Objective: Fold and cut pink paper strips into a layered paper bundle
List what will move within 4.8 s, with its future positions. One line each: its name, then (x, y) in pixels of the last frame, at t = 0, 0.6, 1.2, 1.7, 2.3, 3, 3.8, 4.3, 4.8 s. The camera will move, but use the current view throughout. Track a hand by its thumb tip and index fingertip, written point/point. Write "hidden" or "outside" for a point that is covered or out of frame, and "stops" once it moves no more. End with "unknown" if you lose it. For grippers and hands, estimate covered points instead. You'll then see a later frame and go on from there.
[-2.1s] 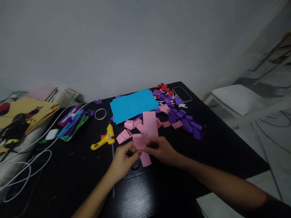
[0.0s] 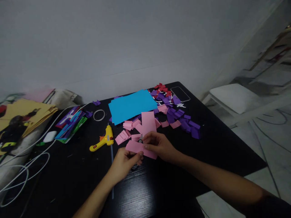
left hand: (144, 152)/(143, 159) (143, 149)/(142, 157) (140, 148)/(140, 146) (141, 147)/(138, 149) (141, 146)/(140, 149) (139, 145)/(139, 150) (139, 149)/(138, 151) (140, 149)/(138, 154) (142, 149)/(140, 155)

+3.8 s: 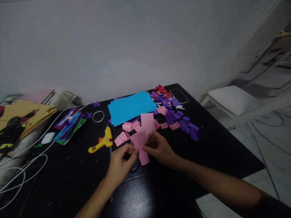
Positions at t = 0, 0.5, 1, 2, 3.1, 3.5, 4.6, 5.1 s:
right hand: (141, 148)/(148, 142) (140, 151)/(141, 146) (141, 153)/(140, 140) (142, 149)/(143, 152) (139, 150)/(140, 150) (140, 150)/(139, 149) (140, 148)/(143, 150) (141, 150)/(142, 145)

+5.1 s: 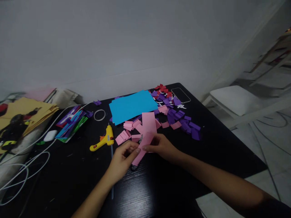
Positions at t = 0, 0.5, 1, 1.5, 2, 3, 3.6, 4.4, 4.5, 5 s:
narrow pink paper strip: (143, 148) (143, 148) (143, 148) (143, 148) (143, 148) (142, 148) (142, 147) (145, 128) (146, 127) (150, 122)
black-handled scissors: (137, 157) (137, 157) (137, 157) (137, 157) (137, 157) (137, 157) (137, 157) (137, 157) (137, 157) (138, 148)
left hand: (141, 149)/(141, 150) (142, 150)/(140, 153) (141, 149)/(138, 153) (141, 149)/(140, 152) (141, 149)/(140, 153) (140, 148)/(138, 153) (141, 149)/(138, 156) (133, 147)/(133, 146) (135, 150)/(132, 150) (133, 155)/(130, 156)
right hand: (142, 149)/(142, 144) (140, 149)/(142, 149) (140, 149)/(141, 149) (141, 149)/(141, 149) (141, 149)/(142, 150) (141, 150)/(143, 146) (142, 149)/(143, 141) (148, 131)/(149, 132) (149, 130)/(151, 130) (153, 123)/(154, 124)

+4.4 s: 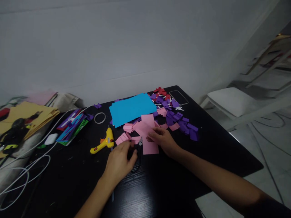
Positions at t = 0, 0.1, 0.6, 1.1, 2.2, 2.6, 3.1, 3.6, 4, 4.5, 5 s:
narrow pink paper strip: (145, 130) (146, 129) (150, 124) (153, 120) (151, 123) (146, 127) (145, 132) stops
black-handled scissors: (139, 150) (139, 150) (137, 149) (133, 140) (131, 137) (134, 142) (132, 144) (134, 144) stops
left hand: (133, 149)/(133, 148) (135, 152)/(132, 152) (133, 157)/(130, 158) (128, 150)/(125, 152) (133, 148)/(125, 151) (132, 150)/(126, 153) (130, 150)/(125, 153) (131, 151)/(125, 155) (132, 152)/(126, 154) (133, 152)/(127, 155) (131, 152)/(126, 155)
right hand: (148, 133)/(149, 134) (149, 131)/(150, 132) (152, 125)/(153, 126) (156, 122)/(157, 123) (154, 125)/(154, 125) (151, 130)/(149, 129) (150, 135)/(149, 131) stops

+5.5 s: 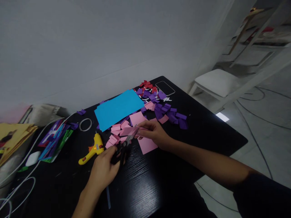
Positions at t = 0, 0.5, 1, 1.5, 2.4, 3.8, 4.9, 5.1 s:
narrow pink paper strip: (132, 131) (132, 130) (132, 130) (137, 130) (137, 130) (137, 129) (140, 133) (139, 136)
black-handled scissors: (125, 145) (125, 144) (125, 144) (119, 141) (126, 144) (126, 144) (120, 140) (121, 141)

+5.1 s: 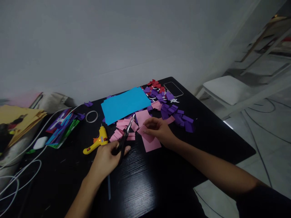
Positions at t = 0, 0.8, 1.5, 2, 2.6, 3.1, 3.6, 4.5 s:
narrow pink paper strip: (145, 133) (142, 145) (135, 156) (138, 128) (143, 119) (139, 125) stops
black-handled scissors: (126, 136) (117, 134) (123, 139) (115, 136) (127, 136) (132, 140) stops
left hand: (129, 147)/(116, 156) (134, 147)/(129, 146) (136, 150)/(129, 148) (124, 143)/(118, 145) (126, 148)/(120, 152) (128, 150)/(122, 153) (128, 152)/(124, 155) (128, 152)/(124, 158)
right hand: (142, 131)/(144, 125) (138, 139)/(137, 133) (135, 156)/(134, 149) (143, 130)/(147, 125) (147, 122)/(150, 119) (144, 128)/(147, 123) (144, 127)/(147, 124) (144, 125)/(146, 123)

